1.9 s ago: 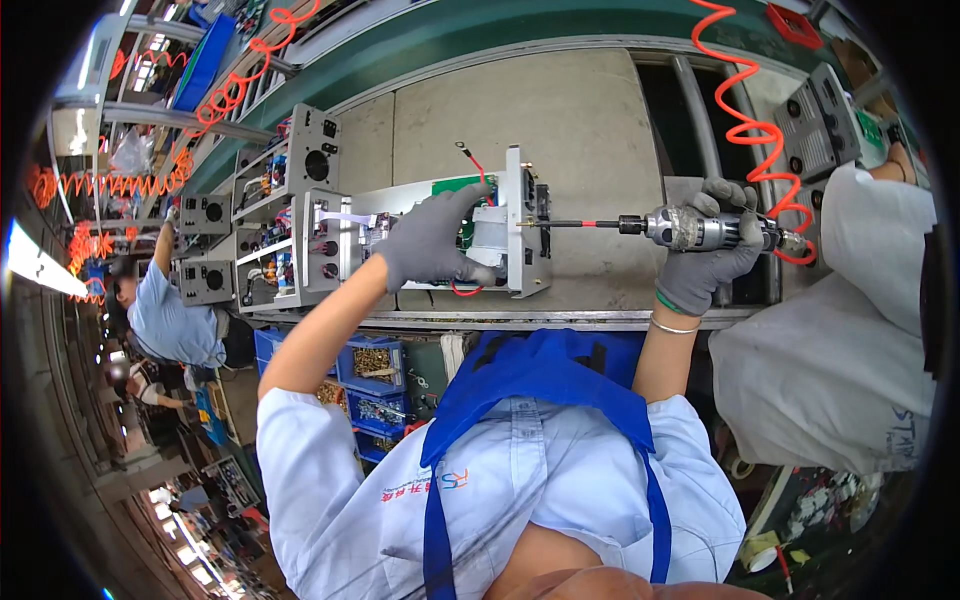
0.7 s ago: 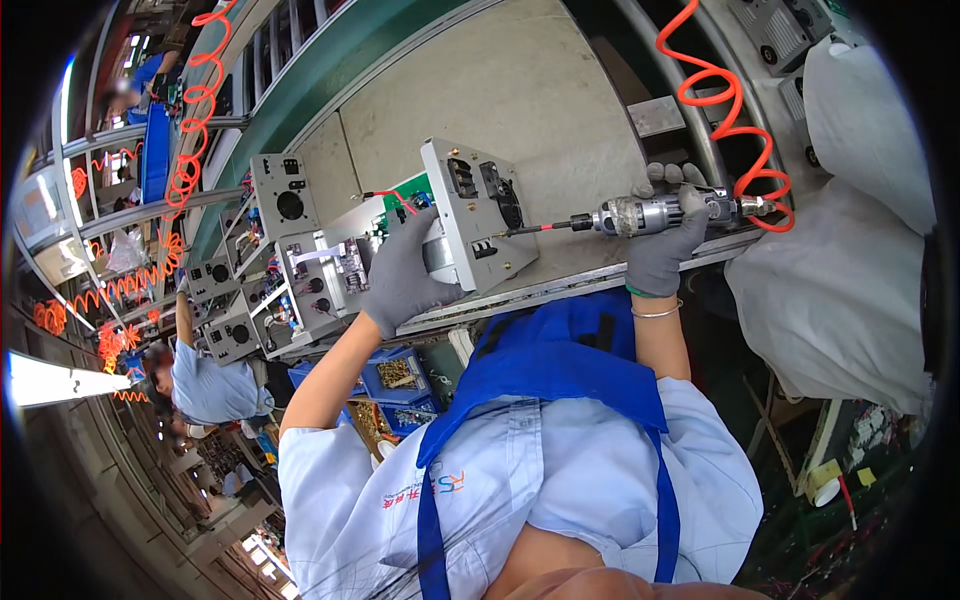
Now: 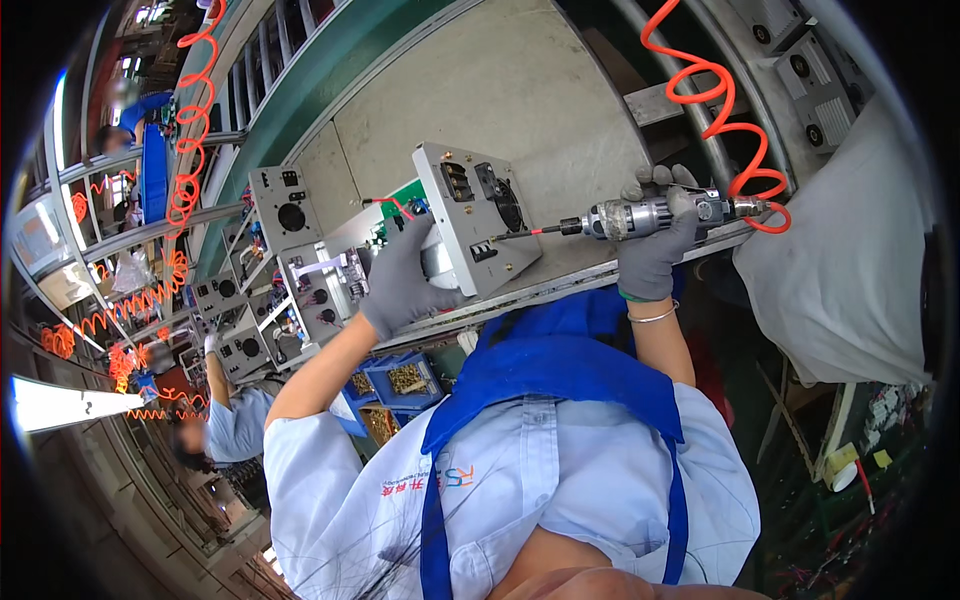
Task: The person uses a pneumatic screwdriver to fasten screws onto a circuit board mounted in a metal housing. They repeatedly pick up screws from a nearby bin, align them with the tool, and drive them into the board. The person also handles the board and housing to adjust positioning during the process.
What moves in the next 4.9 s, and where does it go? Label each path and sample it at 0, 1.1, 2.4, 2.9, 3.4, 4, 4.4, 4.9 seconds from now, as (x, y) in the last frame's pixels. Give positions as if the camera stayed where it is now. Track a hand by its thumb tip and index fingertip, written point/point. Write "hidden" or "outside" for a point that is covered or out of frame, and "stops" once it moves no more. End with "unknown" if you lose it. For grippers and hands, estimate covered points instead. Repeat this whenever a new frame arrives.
pneumatic screwdriver: (638, 217) (634, 174) (653, 345) (695, 261) (674, 220) (690, 166) (652, 138) (646, 145)
open metal housing with wired boards: (398, 252) (420, 244) (438, 246) (391, 261) (388, 267) (384, 252) (388, 254) (393, 249)
left hand: (467, 296)/(437, 218) (418, 280)/(405, 226) (432, 269)/(449, 255) (387, 272)/(403, 257) (459, 252)/(428, 202) (480, 256)/(464, 199) (486, 245)/(468, 189) (487, 240)/(473, 192)
right hand: (676, 192)/(679, 168) (668, 142)/(658, 138) (639, 345)/(669, 274) (769, 255)/(758, 206) (733, 202)/(735, 161) (651, 139)/(631, 122) (541, 126)/(527, 123) (519, 137)/(506, 139)

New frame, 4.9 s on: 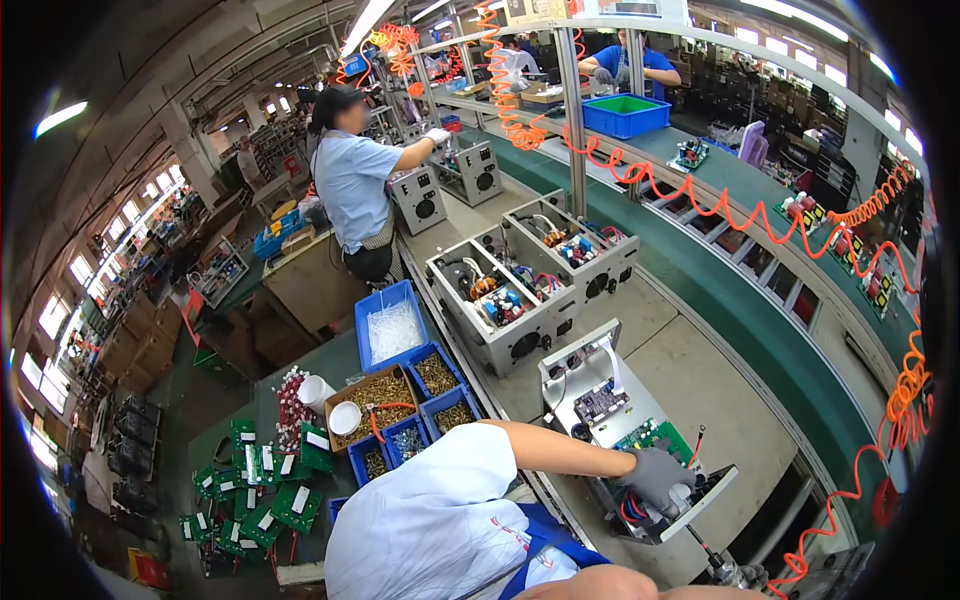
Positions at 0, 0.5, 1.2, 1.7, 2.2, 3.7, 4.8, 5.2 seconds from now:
pneumatic screwdriver: (730, 573) (740, 578) (729, 580) (722, 582) (736, 567) (785, 587) (771, 585) (768, 589)
left hand: (667, 515)/(687, 489) (668, 519)/(693, 491) (693, 519)/(699, 492) (675, 517)/(694, 487) (663, 520)/(684, 490) (647, 523)/(709, 483) (640, 517)/(694, 479) (638, 517)/(691, 479)
right hand: (719, 503)/(711, 491) (717, 504)/(708, 493) (725, 469)/(713, 463) (756, 527)/(747, 515) (753, 584)/(759, 576) (732, 593)/(742, 581) (724, 585)/(733, 577) (717, 591)/(729, 582)

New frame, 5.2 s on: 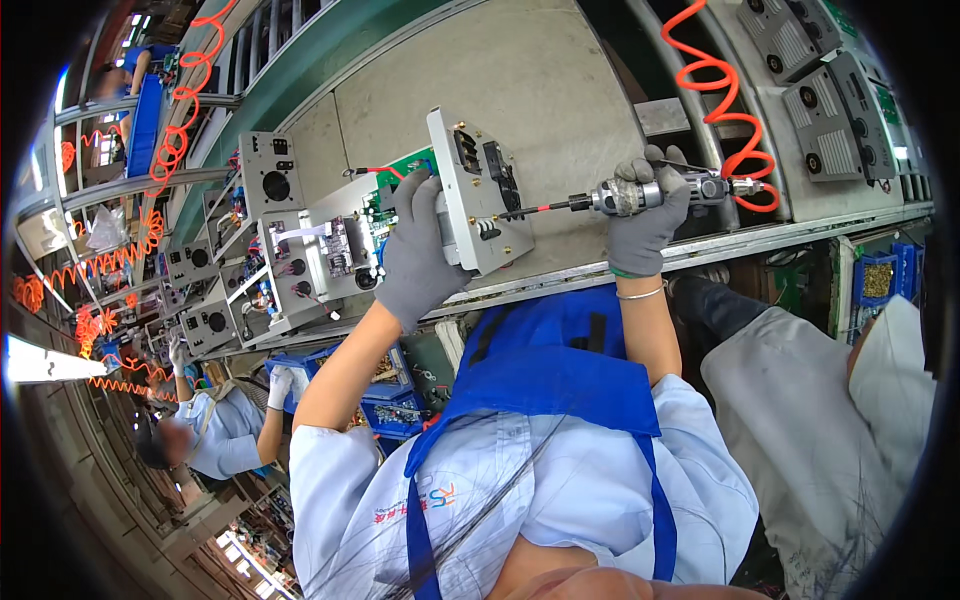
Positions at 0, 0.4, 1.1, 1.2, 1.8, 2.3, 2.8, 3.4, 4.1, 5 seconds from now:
pneumatic screwdriver: (645, 195) (646, 183) (546, 129) (564, 119) (543, 138) (476, 114) (459, 125) (440, 139) stops
open metal housing with wired boards: (390, 225) (385, 227) (333, 245) stops
open metal housing: (840, 120) (840, 120) (840, 120) (840, 120) (840, 120) (840, 120) (840, 120) (882, 132) (739, 128) (674, 121)
open metal housing: (787, 33) (787, 33) (787, 33) (787, 33) (787, 33) (787, 33) (787, 33) hidden outside (682, 27)
grey conveyor pallet: (802, 120) (802, 120) (802, 120) (802, 120) (802, 120) (802, 120) (834, 86) (828, 85) (714, 84) (686, 121)
left hand: (477, 253)/(438, 179) (478, 254)/(439, 182) (313, 286)/(285, 294) (313, 291)/(284, 293) (292, 302)/(264, 302) (238, 291)/(216, 300) (688, 76)/outside (852, 86)/(821, 58) (632, 76)/(612, 54) (556, 67)/(548, 27)
right hand: (670, 176)/(670, 151) (661, 167)/(647, 153) (581, 155)/(583, 140) (579, 158)/(583, 146) (557, 165)/(568, 156) (472, 144)/(477, 123) (776, 191)/(809, 192) (754, 192)/(791, 192) (607, 263)/(638, 254) (586, 282)/(600, 266)

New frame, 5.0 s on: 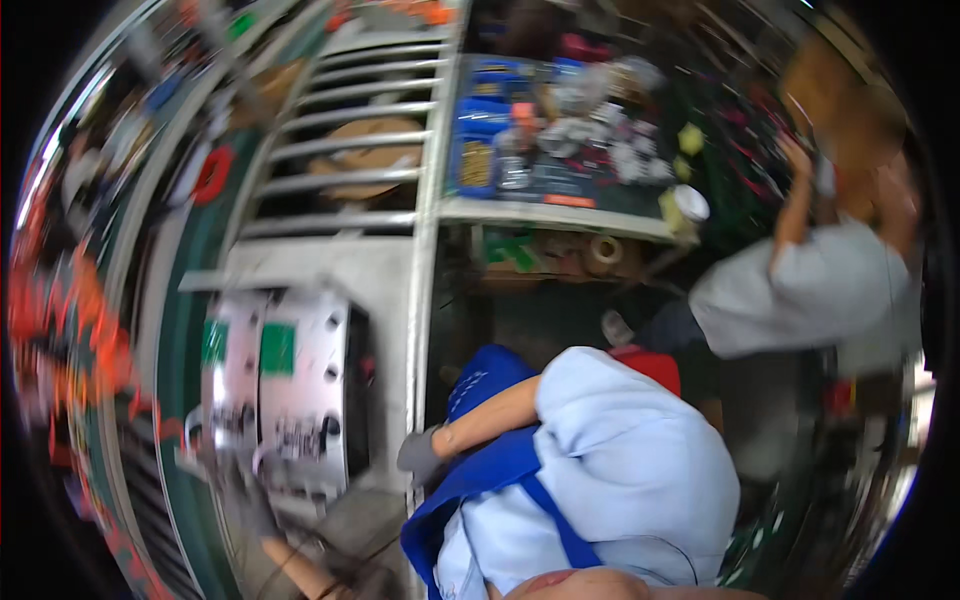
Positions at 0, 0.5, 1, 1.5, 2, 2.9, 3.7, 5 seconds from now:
green circuit board with wires: outside outside outside (640, 599) outside outside (295, 362) (304, 357)
green circuit board with wires: (688, 588) (688, 588) (688, 588) (688, 588) (688, 588) hidden outside (271, 414)
left hand: (245, 464)/(224, 450) (442, 567)/(421, 577) (602, 590)/(610, 594) (646, 586)/(644, 585) outside outside outside (262, 454)/(246, 441)
right hand: (418, 480)/(414, 462) (460, 524)/(444, 520) (481, 553)/(467, 553) outside outside outside (272, 344)/(274, 335) (219, 367)/(214, 365)

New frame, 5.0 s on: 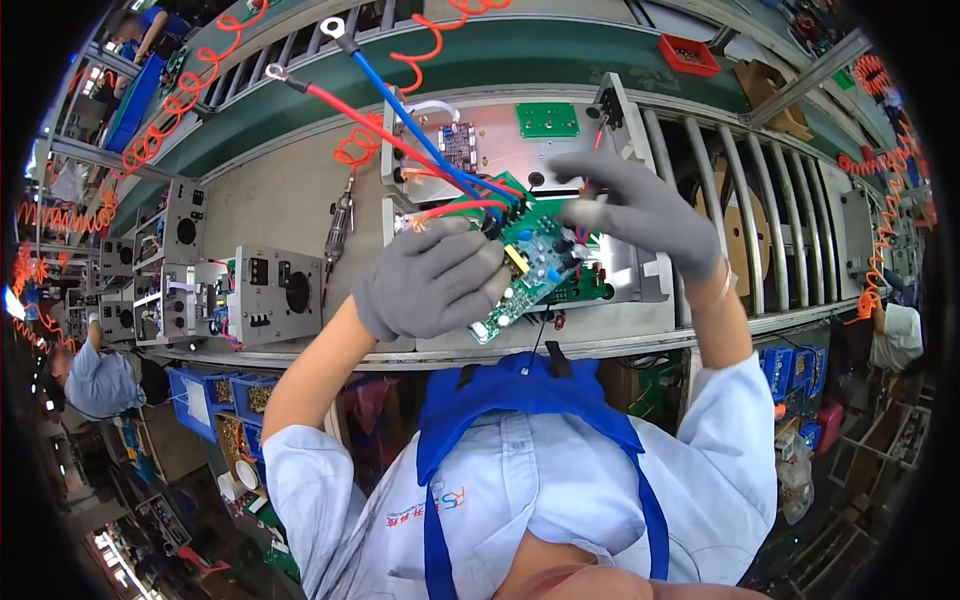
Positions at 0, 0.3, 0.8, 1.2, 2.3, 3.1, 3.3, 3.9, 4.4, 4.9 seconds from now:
pneumatic screwdriver: (339, 228) (339, 228) (339, 228) (339, 228) (339, 228) (339, 228) (339, 228) (362, 226) (381, 225) (363, 442)
green circuit board with wires: (513, 258) (513, 171) (554, 142) (554, 153) (550, 149) hidden hidden hidden (542, 143) (542, 143)
left hand: (476, 283)/(493, 269) (467, 149)/(492, 118) (520, 170)/(506, 156) (527, 189)/(518, 173) (530, 180)/(515, 175) (265, 389)/(250, 382) (254, 413)/(247, 408) (276, 498)/(275, 497) (353, 511)/(331, 503) (334, 505)/(323, 499)
right hand: (576, 213)/(565, 187) (535, 115)/(516, 112) (561, 126)/(552, 117) (564, 150)/(573, 150) (556, 150)/(563, 148) (293, 259)/(311, 236) (307, 220)/(319, 226) (356, 191)/(360, 194) (363, 212)/(365, 211) (339, 469)/(323, 427)

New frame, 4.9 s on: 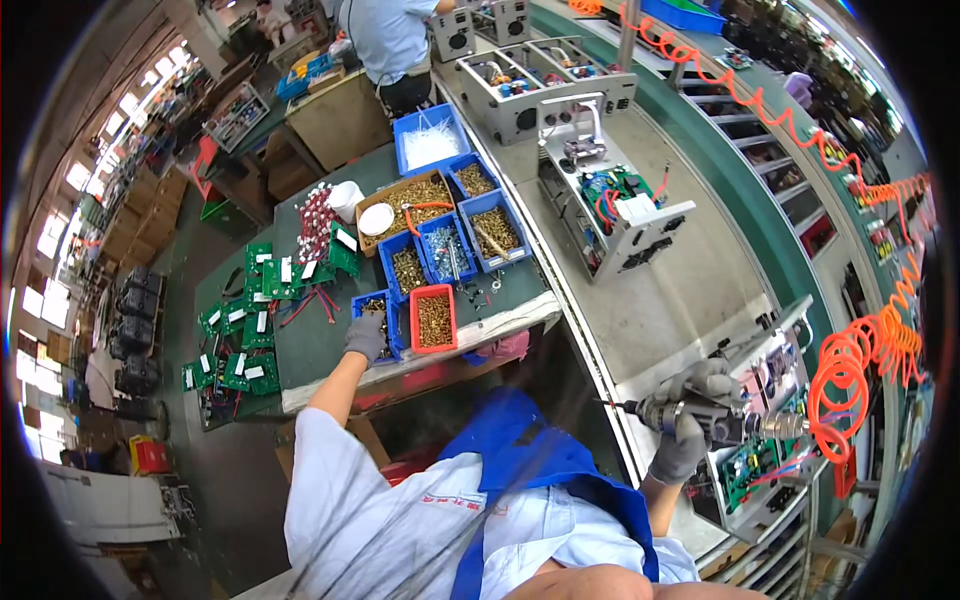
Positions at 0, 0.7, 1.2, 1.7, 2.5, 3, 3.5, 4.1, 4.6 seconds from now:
pneumatic screwdriver: (702, 420) (839, 481) (867, 502) (870, 507) (862, 496) (863, 485) (848, 459) (844, 446) (846, 443)
handful of brass screws: (374, 307) (558, 308) (767, 306) (801, 415) (805, 424) hidden hidden hidden hidden
left hand: (380, 336)/(381, 320) (364, 289)/(373, 285) (763, 298)/(776, 295) (806, 403)/(804, 412) (811, 412)/(807, 424) (799, 401)/(782, 419) (780, 407)/(761, 402) (783, 417)/(759, 414) (781, 418)/(759, 412)
right hand: (685, 412)/(708, 381) (834, 493)/(856, 454) unknown

